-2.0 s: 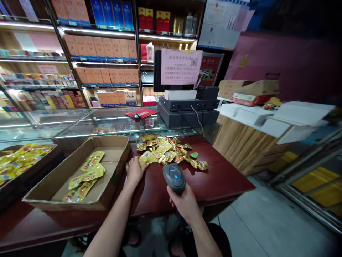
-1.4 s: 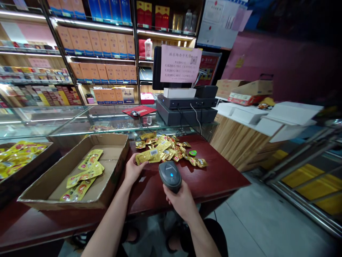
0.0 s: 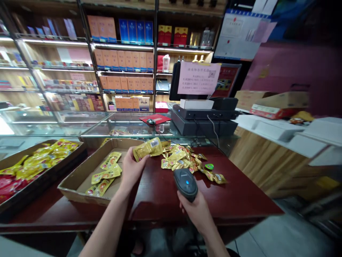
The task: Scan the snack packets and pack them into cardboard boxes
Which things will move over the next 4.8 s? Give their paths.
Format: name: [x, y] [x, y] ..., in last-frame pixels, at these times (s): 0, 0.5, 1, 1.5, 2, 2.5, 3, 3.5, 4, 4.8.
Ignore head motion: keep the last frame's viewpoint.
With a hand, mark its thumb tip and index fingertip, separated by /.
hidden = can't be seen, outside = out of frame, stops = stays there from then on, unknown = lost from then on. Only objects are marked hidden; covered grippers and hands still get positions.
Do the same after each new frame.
gray handheld barcode scanner: [185, 183] [163, 178] [195, 182] [205, 187] [190, 181] [188, 178] [188, 177] [190, 181] [190, 180] [189, 179]
large yellow snack packet: [148, 148] [120, 159] [86, 172] [86, 172] [86, 172] [86, 172] [86, 172] [86, 172] [86, 172] hidden
long yellow snack packet: [177, 156] [177, 156] [177, 156] [174, 159] [166, 153] [168, 154] [168, 154] [168, 154] [150, 138] [93, 176]
left hand: [149, 155]/[142, 150] [99, 153]/[92, 149] [168, 157]/[171, 153] [172, 164]/[166, 159] [165, 157]/[162, 155] [165, 157]/[162, 154] [165, 157]/[162, 154] [166, 157]/[162, 155] [149, 143]/[143, 140] [164, 151]/[160, 147]
right hand: [176, 192]/[182, 195] [155, 188]/[160, 190] [186, 190]/[191, 192] [196, 193]/[201, 198] [182, 188]/[186, 191] [179, 184]/[183, 187] [179, 183]/[184, 188] stops

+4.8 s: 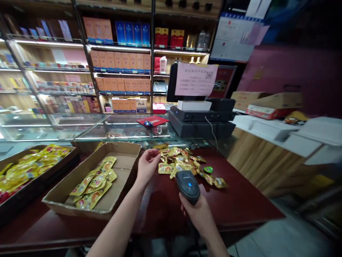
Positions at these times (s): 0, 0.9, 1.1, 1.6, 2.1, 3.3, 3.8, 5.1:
gray handheld barcode scanner: [188, 186] [188, 188] [185, 187] [185, 187] [186, 188] [183, 186] [198, 189] [186, 189]
gold foil snack packet: [166, 168] [170, 167] [170, 167] [170, 167] [173, 165] [83, 183] stops
left hand: [161, 155]/[157, 152] [175, 171]/[169, 170] [175, 171]/[168, 169] [175, 172]/[169, 169] [174, 171]/[169, 169] [148, 159]/[146, 156] [172, 174]/[172, 163] [172, 169]/[170, 165]
right hand: [178, 193]/[184, 197] [180, 194]/[184, 196] [176, 194]/[181, 197] [177, 195]/[181, 197] [178, 195]/[182, 198] [174, 193]/[180, 198] [189, 195]/[194, 200] [179, 196]/[182, 197]

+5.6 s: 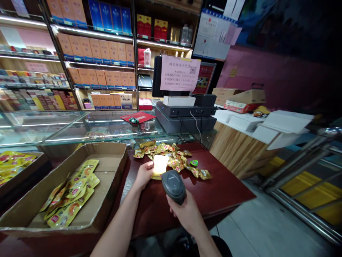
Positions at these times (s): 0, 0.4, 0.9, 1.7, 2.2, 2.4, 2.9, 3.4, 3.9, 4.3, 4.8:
gray handheld barcode scanner: [174, 186] [178, 187] [154, 185] [193, 186] [191, 187] [176, 186] [165, 188] [163, 191] [157, 190] [158, 191] [165, 188]
wide yellow snack packet: [159, 166] [158, 163] [132, 174] [61, 204] stops
small gold snack packet: hidden hidden hidden hidden hidden hidden [146, 173] [146, 167] [148, 166] [151, 165] [141, 156]
left hand: [162, 169]/[161, 163] [159, 163]/[155, 160] [67, 160]/[63, 153] [171, 160]/[173, 153] [175, 171]/[173, 165] [161, 176]/[161, 171] [147, 174]/[139, 172] [149, 175]/[147, 172] [150, 174]/[148, 168] [151, 174]/[151, 170] [143, 167]/[139, 161]
right hand: [166, 195]/[170, 195] [169, 197]/[175, 198] [144, 198]/[152, 196] [185, 194]/[190, 197] [184, 193]/[187, 195] [170, 194]/[173, 194] [158, 199]/[161, 197] [157, 202]/[160, 200] [150, 203]/[152, 197] [151, 203]/[153, 200] [156, 201]/[161, 201]

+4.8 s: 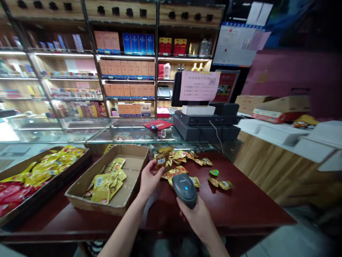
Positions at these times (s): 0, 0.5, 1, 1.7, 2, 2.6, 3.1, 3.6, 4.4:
gray handheld barcode scanner: [184, 189] [176, 187] [206, 192] [200, 193] [193, 192] [192, 193] [191, 194] [194, 193] [192, 178]
small gold snack packet: [162, 159] [124, 192] [124, 192] [124, 192] [124, 192] [124, 192] [124, 192] [124, 192] hidden
small gold snack packet: hidden hidden [180, 181] [172, 171] [172, 171] [176, 171] [177, 172] [174, 170] hidden
left hand: [165, 167]/[161, 162] [114, 158]/[110, 154] [174, 167]/[173, 163] [177, 174]/[173, 171] [177, 174]/[173, 172] [179, 177]/[177, 175] [180, 178]/[177, 175] [180, 175]/[176, 172] [149, 166]/[150, 160]
right hand: [177, 198]/[181, 201] [168, 195]/[173, 199] [196, 198]/[202, 204] [193, 199]/[197, 202] [186, 200]/[190, 202] [186, 202]/[188, 201] [184, 203]/[188, 202] [187, 201]/[189, 203] [186, 188]/[187, 186]

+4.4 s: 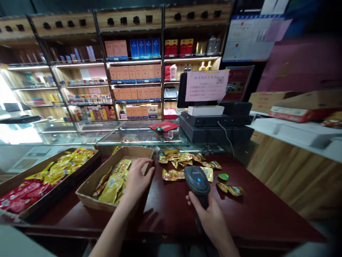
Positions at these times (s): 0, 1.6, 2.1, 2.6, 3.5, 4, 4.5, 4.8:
gray handheld barcode scanner: [197, 181] hidden hidden [178, 152] [188, 143] [188, 145] [178, 155] [175, 158]
small gold and red snack packet: hidden [162, 158] [163, 157] [154, 151] [139, 171] stops
left hand: [152, 168]/[154, 162] [167, 158]/[165, 156] [168, 159]/[166, 157] [160, 152]/[156, 151] [172, 163]/[175, 157] [173, 169]/[175, 161] [171, 158]/[165, 159] [169, 157]/[164, 156]

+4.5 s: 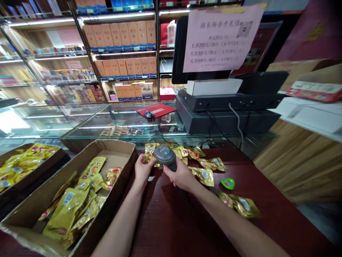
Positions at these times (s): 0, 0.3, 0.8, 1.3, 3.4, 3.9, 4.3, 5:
small gold snack packet: [151, 151] [150, 149] [151, 150] [140, 147] [96, 178] [96, 178] [96, 178] hidden
small gold snack packet: hidden hidden hidden hidden [150, 155] [150, 153] [143, 147] [126, 162]
left hand: [157, 159]/[150, 158] [155, 157]/[149, 155] [155, 158]/[150, 156] [140, 154]/[135, 154] [153, 159]/[150, 153] [153, 159]/[150, 153] [145, 153]/[139, 148] [100, 159]/[90, 152]

